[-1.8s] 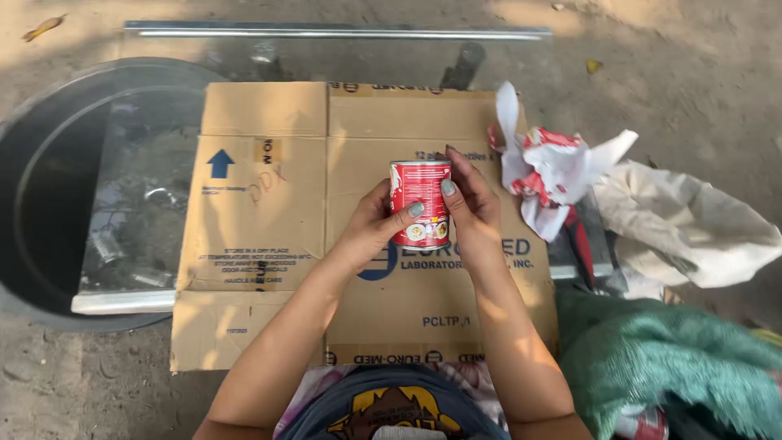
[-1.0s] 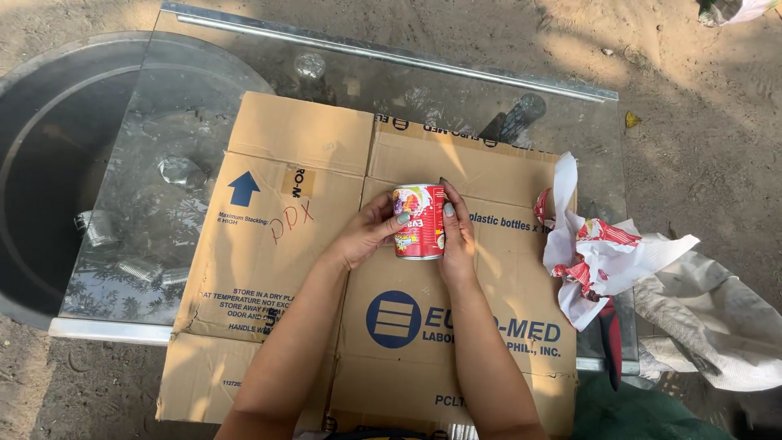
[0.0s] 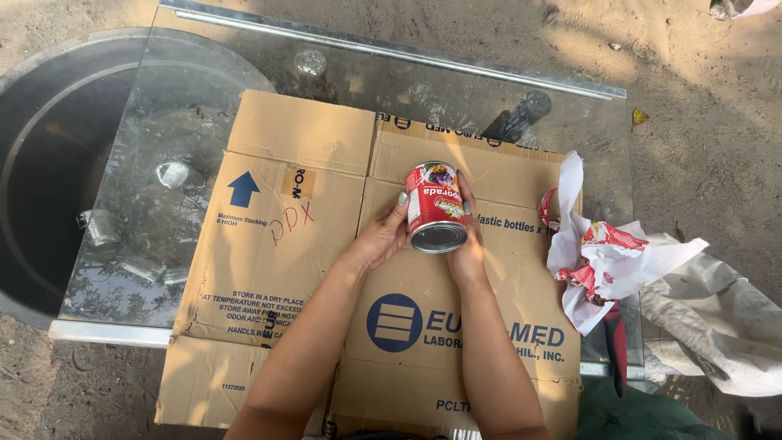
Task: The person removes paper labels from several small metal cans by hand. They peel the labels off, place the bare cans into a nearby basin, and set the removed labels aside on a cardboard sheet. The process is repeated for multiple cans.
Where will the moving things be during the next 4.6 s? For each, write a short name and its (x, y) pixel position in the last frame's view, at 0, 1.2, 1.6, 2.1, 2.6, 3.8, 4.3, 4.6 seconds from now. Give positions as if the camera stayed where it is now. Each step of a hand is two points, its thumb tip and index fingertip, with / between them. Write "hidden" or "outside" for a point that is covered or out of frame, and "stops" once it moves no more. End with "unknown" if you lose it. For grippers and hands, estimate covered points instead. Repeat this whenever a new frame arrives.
small metal can with red paper label: (435, 207) (428, 226) (426, 224) (421, 220) (422, 214) (418, 212) stops
left hand: (407, 193)/(426, 198) (414, 233)/(422, 207) (409, 218)/(419, 203) (408, 209)/(420, 200) stops
right hand: (469, 204)/(462, 176) (447, 235)/(454, 187) (452, 230)/(453, 185) (415, 259)/(434, 208) (435, 248)/(441, 214) (441, 244)/(432, 230) stops

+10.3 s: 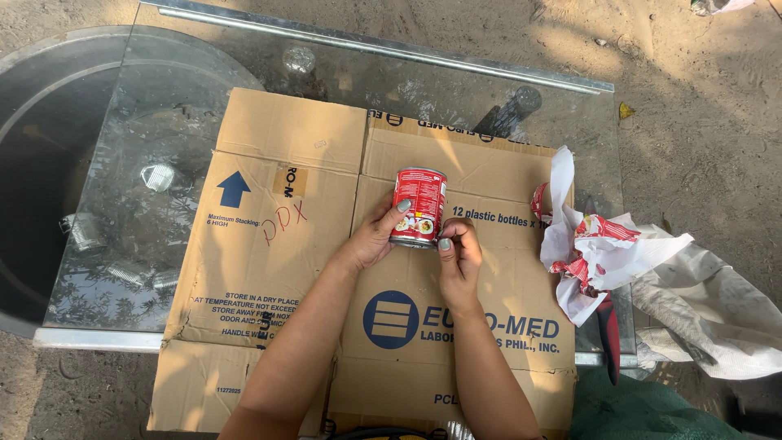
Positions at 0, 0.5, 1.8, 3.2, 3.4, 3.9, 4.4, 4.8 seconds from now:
left hand: (407, 203)/(413, 186) (407, 204)/(414, 188) (406, 206)/(413, 192) (405, 231)/(412, 195) (403, 227)/(411, 200) (408, 231)/(414, 203) (408, 226)/(415, 201) (405, 222)/(414, 203)

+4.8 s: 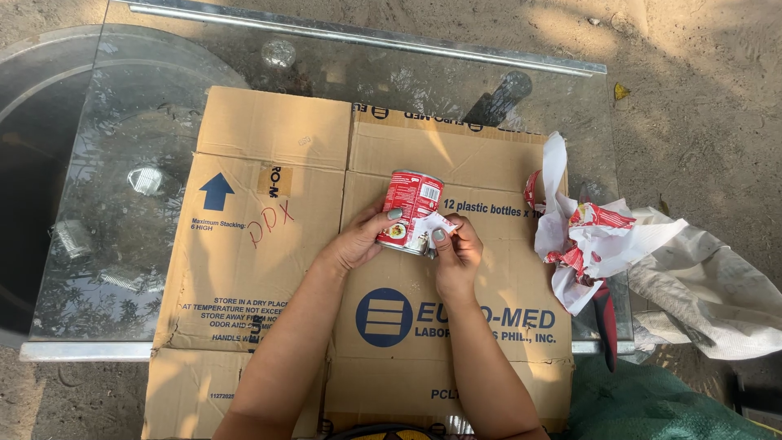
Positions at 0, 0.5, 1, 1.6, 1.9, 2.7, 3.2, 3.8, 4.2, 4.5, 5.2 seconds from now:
left hand: (396, 218)/(404, 197) (399, 226)/(403, 187) (395, 232)/(396, 193) (393, 228)/(391, 190) (393, 226)/(390, 189) (397, 222)/(396, 190) (396, 222)/(400, 194) (395, 223)/(403, 199) stops
right hand: (438, 227)/(439, 229) (427, 233)/(435, 232) (428, 236)/(437, 218) (427, 238)/(430, 217) (425, 235)/(427, 226) (430, 227)/(432, 226) (440, 225)/(438, 229) (432, 228)/(434, 227) (445, 228)/(438, 237) (432, 234)/(431, 239) (423, 239)/(426, 242)

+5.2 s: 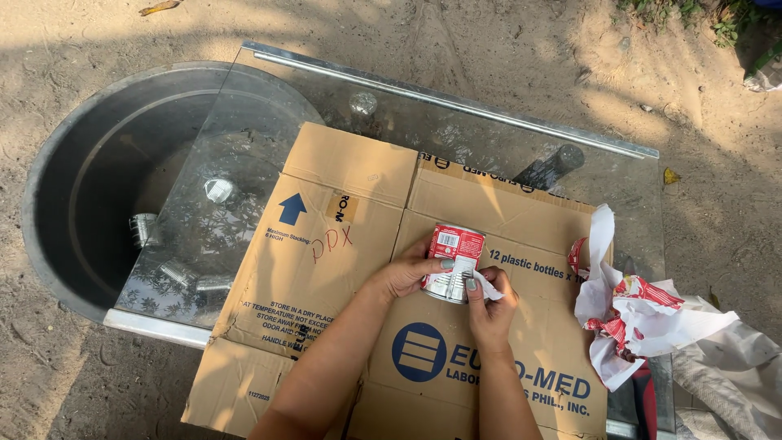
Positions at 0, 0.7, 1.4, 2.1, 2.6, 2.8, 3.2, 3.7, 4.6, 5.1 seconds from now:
small metal can with red paper label: (452, 263) (452, 264) (453, 259) (446, 255) (440, 252) (439, 253) (437, 248) (436, 247) (435, 238) (438, 240)
left hand: (448, 269)/(454, 242) (451, 269)/(456, 243) (446, 258)/(452, 238) (438, 258)/(446, 234) (431, 253)/(439, 227) (430, 253)/(439, 229) (430, 249)/(439, 228) (428, 247)/(437, 227) (430, 245)/(426, 216) (430, 246)/(428, 216)
right hand: (470, 277)/(473, 281) (478, 275)/(471, 285) (485, 268)/(481, 284) (468, 271)/(472, 269) (461, 287)/(472, 262) (461, 292)/(471, 270) (455, 289)/(466, 265) (459, 289)/(464, 268) (468, 264)/(472, 267) (479, 262)/(474, 267)

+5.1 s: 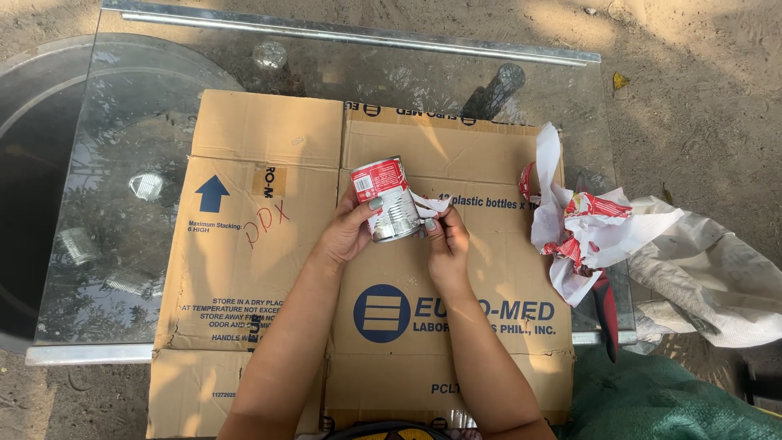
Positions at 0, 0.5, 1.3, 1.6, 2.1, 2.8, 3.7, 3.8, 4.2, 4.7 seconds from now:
small metal can with red paper label: (386, 199) (387, 201) (395, 209) (397, 215) (391, 217) (395, 212) (402, 220) (404, 221) (406, 225) (400, 221)
left hand: (379, 206)/(374, 174) (380, 208)/(378, 177) (387, 210)/(392, 186) (388, 220)/(393, 191) (389, 226)/(395, 196) (384, 208)/(394, 186) (398, 225)/(400, 191) (400, 224)/(403, 191) (401, 225)/(408, 197) (403, 238)/(400, 193)
right hand: (430, 215)/(426, 221) (426, 214)/(424, 216) (423, 223)/(426, 213) (424, 224)/(425, 220) (414, 224)/(413, 223) (423, 215)/(419, 209) (429, 222)/(433, 219) (436, 226)/(438, 224) (432, 228)/(437, 230) (427, 216)/(433, 217)

